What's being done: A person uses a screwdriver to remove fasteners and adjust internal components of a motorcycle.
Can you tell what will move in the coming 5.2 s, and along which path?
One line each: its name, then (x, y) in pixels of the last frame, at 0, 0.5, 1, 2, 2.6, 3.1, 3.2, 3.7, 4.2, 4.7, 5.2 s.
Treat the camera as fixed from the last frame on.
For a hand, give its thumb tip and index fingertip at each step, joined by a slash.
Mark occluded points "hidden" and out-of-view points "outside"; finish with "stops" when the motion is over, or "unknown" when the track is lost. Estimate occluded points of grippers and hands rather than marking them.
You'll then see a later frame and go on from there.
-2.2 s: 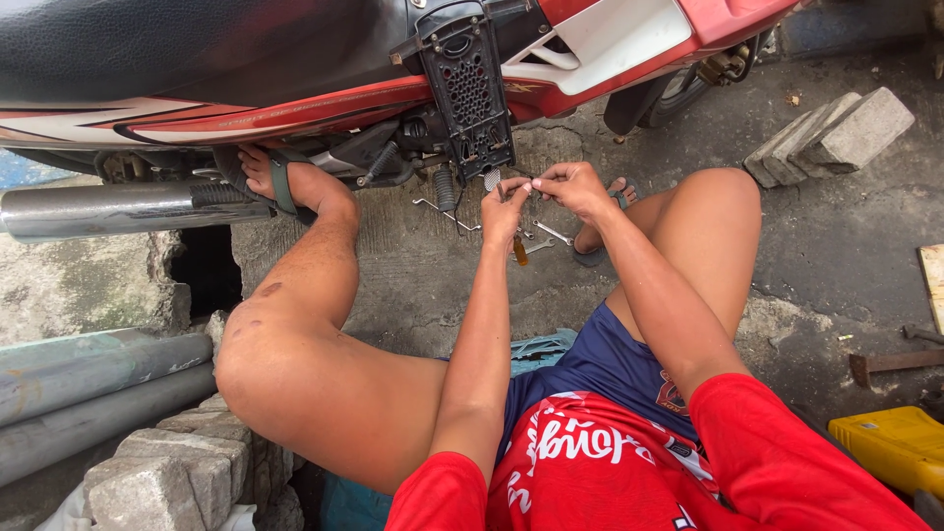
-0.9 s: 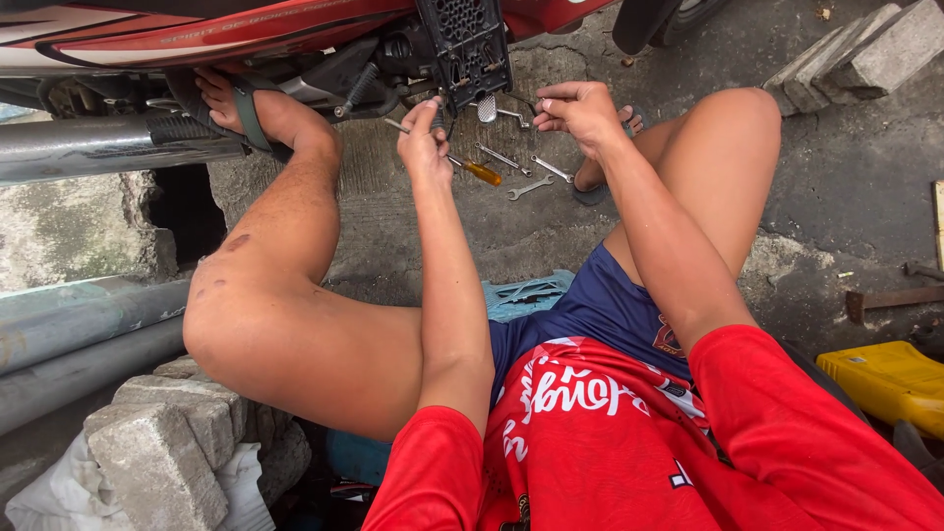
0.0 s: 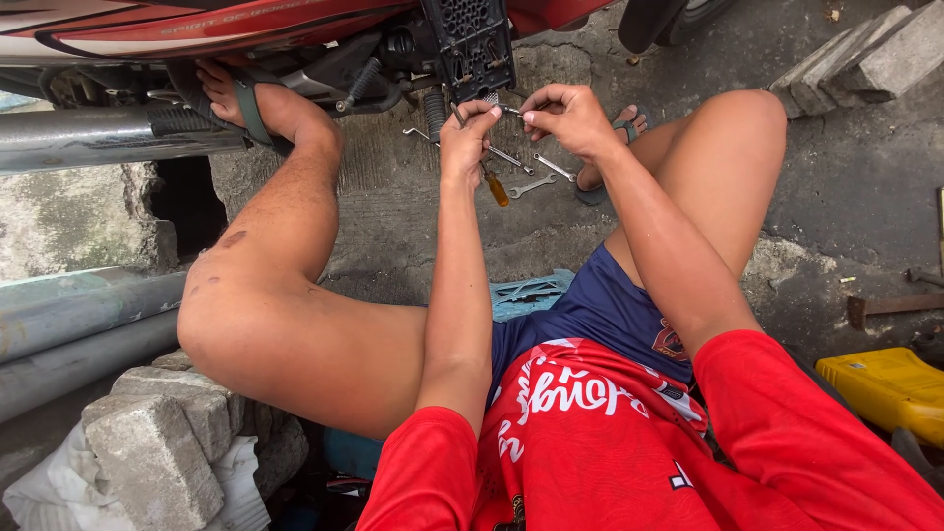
yellow-handled screwdriver: (485, 170) (489, 170) (491, 170) (528, 162) (573, 155) (578, 90) (573, 89) (554, 86) stops
small metal screw: (510, 111) (513, 113) (518, 114) (537, 98) (500, 53) (498, 35) (498, 34) (494, 30) stops
left hand: (500, 110)/(490, 111) (510, 117)/(501, 117) (516, 119)/(508, 116) (539, 96)/(528, 92) (505, 57)/(498, 52) (502, 41)/(491, 46) (501, 41)/(491, 47) (496, 38)/(489, 46) stops
right hand: (524, 115)/(522, 113) (523, 116)/(520, 113) (521, 120)/(528, 110) (530, 186)/(529, 171) (605, 174)/(591, 166) (595, 125)/(602, 130) (586, 124)/(584, 127) (571, 119)/(579, 123) (565, 119)/(572, 123) (561, 111)/(561, 109) (560, 111)/(559, 98)

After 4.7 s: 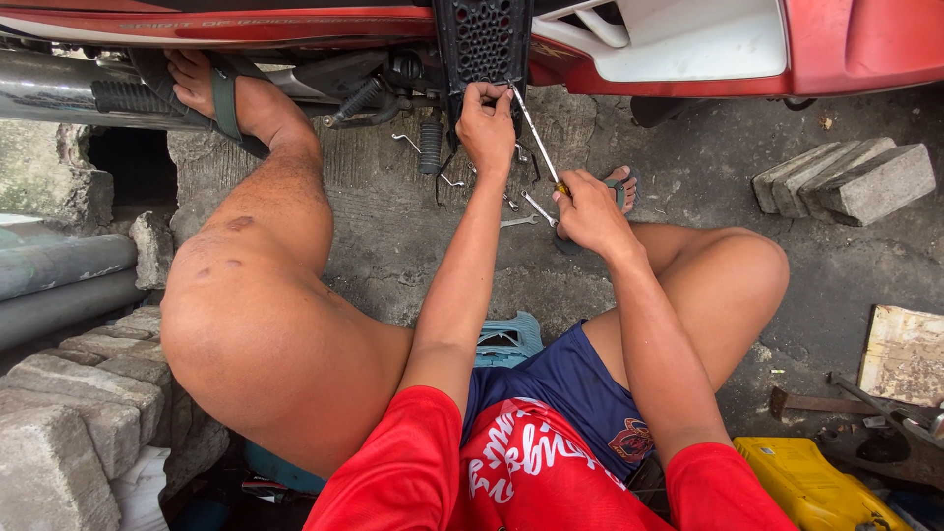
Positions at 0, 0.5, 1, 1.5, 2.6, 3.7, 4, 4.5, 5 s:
yellow-handled screwdriver: (549, 161) (550, 162) (546, 163) (536, 170) (534, 164) (538, 168) (531, 168) (526, 164) (514, 162)
small metal screw: (510, 84) (508, 85) (509, 84) (508, 82) (509, 77) (493, 92) (483, 97) (472, 100) (460, 106)
left hand: (506, 93)/(498, 99) (505, 93)/(498, 99) (505, 92)/(497, 98) (504, 91)/(498, 94) (514, 107)/(542, 112) (532, 109)/(543, 106) stops
right hand: (558, 192)/(557, 186) (556, 194)/(558, 176) (554, 184)/(552, 179) (544, 183)/(534, 178) (544, 174)/(532, 174) (551, 198)/(563, 206) (522, 213)/(575, 171) (532, 213)/(574, 183) (537, 208)/(558, 190)

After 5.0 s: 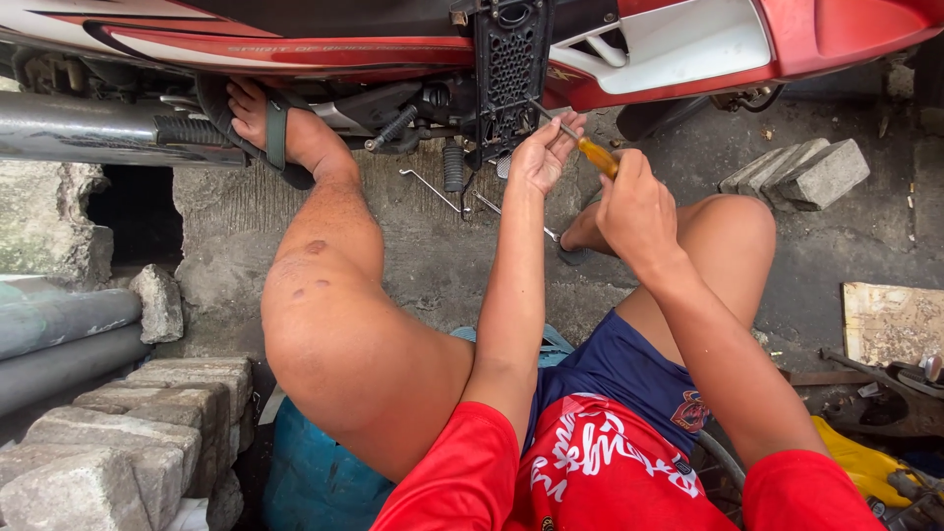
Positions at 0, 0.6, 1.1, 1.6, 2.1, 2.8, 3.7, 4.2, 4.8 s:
yellow-handled screwdriver: (578, 142) (577, 137) (578, 140) (583, 135) (577, 137) (582, 141) (628, 182) (629, 175) (628, 171)
left hand: (561, 117)/(569, 112) (563, 110)/(568, 112) (559, 112)/(570, 111) (561, 109)/(574, 106) (556, 108)/(568, 106) (560, 111)/(568, 111) (518, 115)/(523, 115) (515, 111)/(515, 109) (528, 104)/(523, 107)
right hand: (602, 179)/(620, 161) (592, 164)/(627, 172) (599, 165)/(629, 181) (601, 166)/(633, 177) (598, 161)/(627, 179) (583, 174)/(624, 144) (677, 185)/(678, 177) (677, 171)/(674, 165) (676, 167)/(672, 164)

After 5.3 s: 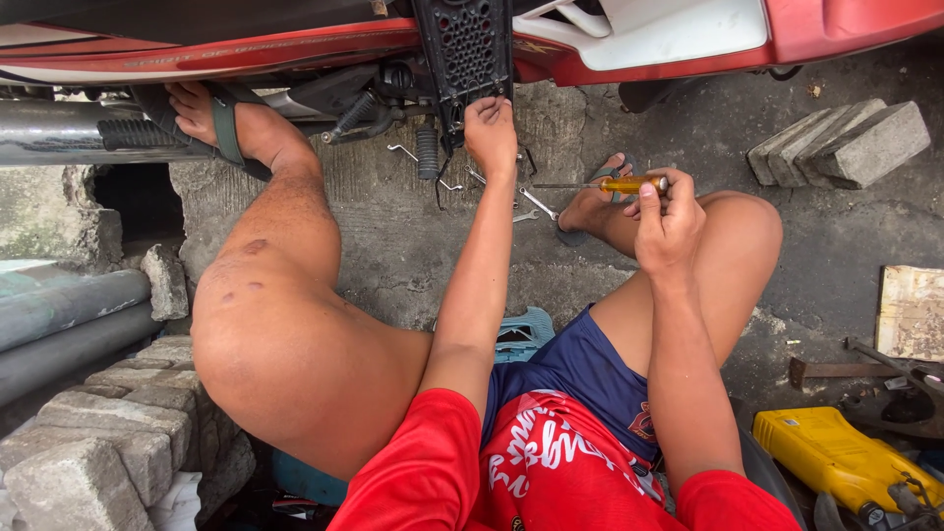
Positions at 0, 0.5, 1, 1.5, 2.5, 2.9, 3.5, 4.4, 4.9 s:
yellow-handled screwdriver: (599, 184) (595, 137) (522, 93) (513, 93) (511, 96) (509, 93) (509, 92) (567, 157) (592, 182)
left hand: (504, 103)/(496, 102) (500, 112)/(496, 98) (499, 112)/(500, 98) (495, 113)/(498, 99) (497, 113)/(497, 100) (493, 115)/(494, 101) (491, 117)/(494, 99) (499, 96)/(515, 92) (490, 95)/(505, 89)
right hand: (650, 183)/(650, 177) (604, 124)/(598, 123) (503, 91)/(515, 98) (502, 92)/(514, 100) (497, 92)/(507, 99) (495, 85)/(508, 105) (487, 93)/(509, 91) (585, 147)/(592, 143) (603, 203)/(620, 188)

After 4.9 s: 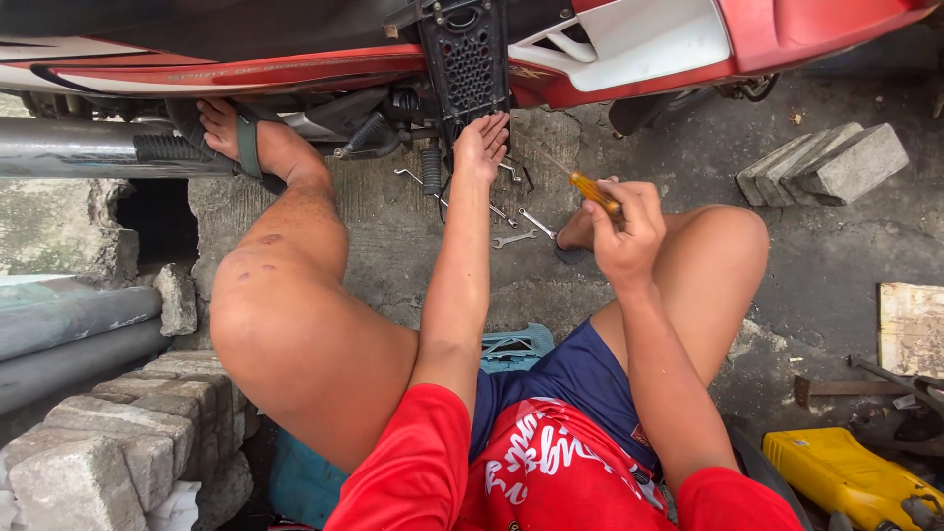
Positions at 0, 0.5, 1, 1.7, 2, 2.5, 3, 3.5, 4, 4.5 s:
yellow-handled screwdriver: (577, 178) (557, 155) (549, 153) (533, 158) (546, 155) (539, 171) stops
left hand: (487, 117)/(501, 111) (487, 120)/(499, 113) (487, 120)/(498, 114) (488, 119)/(500, 112) (489, 120)/(500, 112) (491, 119)/(502, 110) (510, 133)/(522, 125) (526, 133)/(536, 127) (534, 133)/(544, 131) (531, 131)/(544, 127)
right hand: (587, 197)/(602, 183) (567, 176)/(577, 163) (560, 176)/(569, 162) (549, 192)/(544, 180) (557, 180)/(566, 167) (555, 207)/(568, 187) (531, 192)/(559, 207) (551, 184)/(575, 205) (559, 182)/(558, 217) (555, 170)/(545, 209)

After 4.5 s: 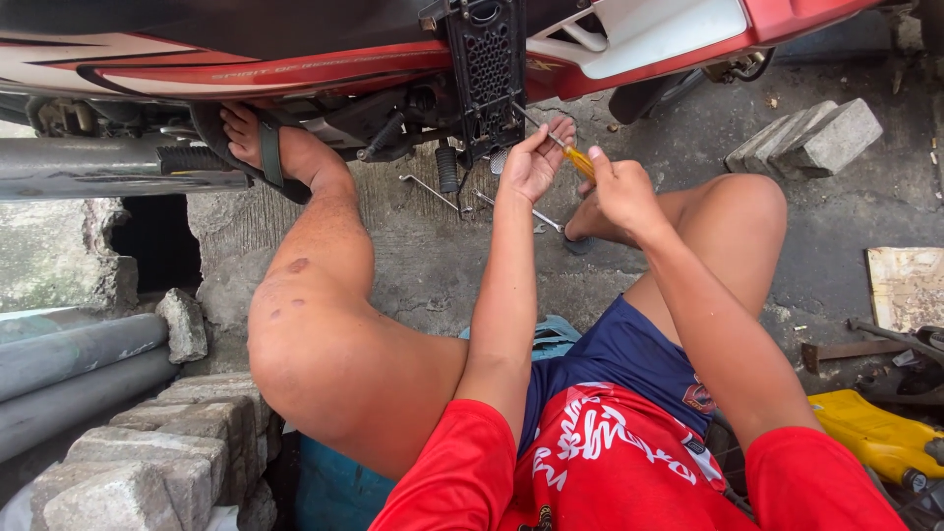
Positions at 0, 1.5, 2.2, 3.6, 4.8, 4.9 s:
left hand: (548, 120)/(560, 116) (541, 115)/(549, 114) (543, 119)/(551, 119) (510, 125)/(505, 124) (494, 137)/(456, 115) (492, 137)/(455, 116)
right hand: (588, 149)/(577, 189) (582, 151)/(613, 171) (584, 180)/(615, 159) (556, 174)/(566, 160) (559, 169)/(555, 150) (562, 178)/(556, 155)

